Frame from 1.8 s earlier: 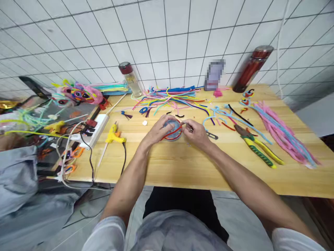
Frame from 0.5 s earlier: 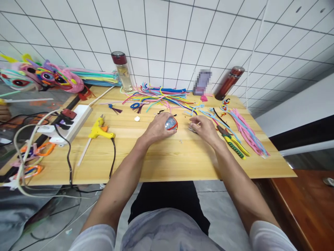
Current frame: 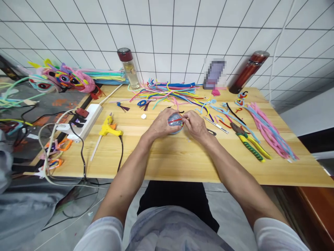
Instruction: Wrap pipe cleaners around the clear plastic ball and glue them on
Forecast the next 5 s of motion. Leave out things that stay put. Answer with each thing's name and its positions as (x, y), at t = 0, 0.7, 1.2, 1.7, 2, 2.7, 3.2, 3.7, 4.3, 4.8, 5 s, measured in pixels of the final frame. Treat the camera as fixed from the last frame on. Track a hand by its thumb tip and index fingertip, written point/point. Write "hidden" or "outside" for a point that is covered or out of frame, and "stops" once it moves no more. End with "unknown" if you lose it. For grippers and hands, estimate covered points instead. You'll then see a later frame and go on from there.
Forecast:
red pipe cleaner: (178, 120) (190, 109) (172, 130) (177, 131) (175, 132) (169, 114) (171, 128) (174, 132) (180, 135) (178, 133) (178, 133)
slim metal craft knife: (216, 125) (216, 125) (216, 125) (216, 125) (216, 121) (207, 112) (199, 117) (198, 119) (173, 117) (163, 119) (165, 120)
left hand: (179, 127)/(180, 114) (180, 127)/(179, 114) (179, 127)/(174, 116) (182, 126)/(180, 116) (180, 127)/(178, 116) (175, 116)/(177, 115) (182, 123)/(177, 116) stops
right hand: (182, 118)/(181, 121) (186, 115)/(185, 116) (190, 118)/(188, 116) (220, 124)/(218, 126) (215, 126)/(215, 125) (197, 121)/(197, 126) (191, 124)/(190, 128) (189, 125)/(188, 130) stops

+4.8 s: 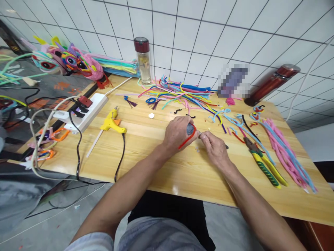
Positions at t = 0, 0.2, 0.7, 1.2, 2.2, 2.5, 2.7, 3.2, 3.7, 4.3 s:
red pipe cleaner: (187, 140) (187, 140) (192, 143) (191, 142) (195, 142) (193, 141) (187, 140) (210, 139) (210, 139) (221, 122)
slim metal craft knife: (200, 134) (202, 135) (200, 135) (197, 135) (199, 136) (198, 137) (198, 137) (216, 139) hidden hidden
left hand: (195, 131)/(193, 126) (196, 131)/(193, 126) (196, 131)/(193, 126) (196, 130)/(193, 126) (195, 130)/(193, 125) (195, 130)/(192, 124) (195, 130)/(193, 125) (198, 132)/(191, 123) (198, 131)/(193, 121) (187, 110)/(189, 111)
right hand: (201, 135)/(199, 141) (201, 135)/(200, 141) (202, 136)/(201, 142) (201, 135)/(200, 142) (202, 135)/(201, 142) (201, 135)/(200, 141) (201, 135)/(200, 141) (215, 134)/(213, 142) (227, 138)/(226, 135) (226, 125)/(222, 124)

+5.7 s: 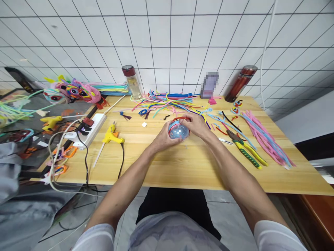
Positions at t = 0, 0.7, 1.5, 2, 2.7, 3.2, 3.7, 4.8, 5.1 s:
clear plastic ball wrapped in blue pipe cleaners: (178, 130) (179, 125) (182, 117) stops
red pipe cleaner: (180, 119) (179, 111) (195, 110) (184, 119) (180, 124) (179, 124) (180, 124) (183, 122) (184, 122)
left hand: (182, 140)/(176, 121) (182, 135)/(175, 114) (187, 123)/(176, 109) (186, 124)/(176, 112) (187, 126)/(177, 111) (185, 124)/(177, 111) (185, 125)/(177, 111) (177, 119)/(176, 108) (179, 120)/(177, 109)
right hand: (181, 121)/(180, 122) (185, 111)/(187, 115) (197, 116)/(194, 113) (193, 120)/(190, 121) (188, 124)/(186, 125) (189, 126)/(186, 126) (189, 126)/(187, 127) (195, 122)/(192, 122) (193, 122)/(192, 121)

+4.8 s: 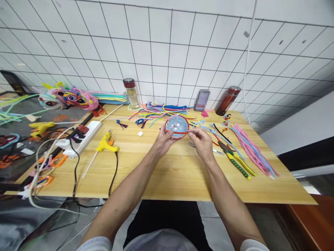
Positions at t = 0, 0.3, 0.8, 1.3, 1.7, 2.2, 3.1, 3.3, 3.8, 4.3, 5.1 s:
slim metal craft knife: (218, 152) (218, 152) (218, 152) (218, 152) (218, 152) (218, 152) (218, 152) (215, 151) (237, 143) (244, 144) (256, 145)
right hand: (189, 133)/(187, 133) (188, 133)/(187, 132) (188, 131)/(191, 131) (201, 130)/(201, 134) (200, 135)/(203, 134) (202, 132)/(203, 136) (213, 138)/(211, 134) (213, 151)/(210, 149) (237, 144)/(234, 141) (261, 146)/(258, 143) (183, 134)/(183, 134)

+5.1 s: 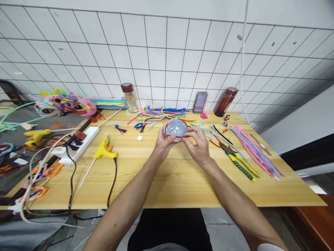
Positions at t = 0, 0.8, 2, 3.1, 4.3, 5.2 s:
red pipe cleaner: (181, 137) (179, 136) (180, 136) (180, 136) (179, 133) (174, 147)
left hand: (176, 135)/(169, 126) (177, 136)/(171, 124) (176, 136)/(172, 123) (171, 131)/(172, 125) (170, 130)/(173, 125) (165, 138)/(169, 129)
right hand: (183, 137)/(183, 136) (187, 138)/(188, 139) (188, 139)/(189, 139) (192, 136)/(192, 136) (192, 135)/(191, 135) (188, 144)/(196, 135)

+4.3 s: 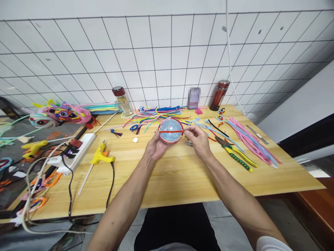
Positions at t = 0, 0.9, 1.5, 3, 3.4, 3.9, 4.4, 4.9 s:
clear plastic ball wrapped in blue pipe cleaners: (171, 131) (169, 135) (168, 138) (177, 129) (174, 129) (173, 131) stops
red pipe cleaner: (172, 131) (167, 145) (165, 153) (184, 140) (176, 135) (174, 133) (174, 133) (172, 138)
left hand: (162, 129)/(166, 124) (157, 137)/(161, 128) (152, 142)/(158, 130) (172, 141)/(169, 117) (164, 133)/(168, 123) (165, 132)/(168, 125) (165, 132)/(169, 127) (162, 136)/(166, 126)
right hand: (184, 132)/(184, 131) (180, 141)/(187, 131) (181, 147)/(188, 136) (187, 132)/(187, 123) (186, 131)/(186, 125) (183, 133)/(184, 128) stops

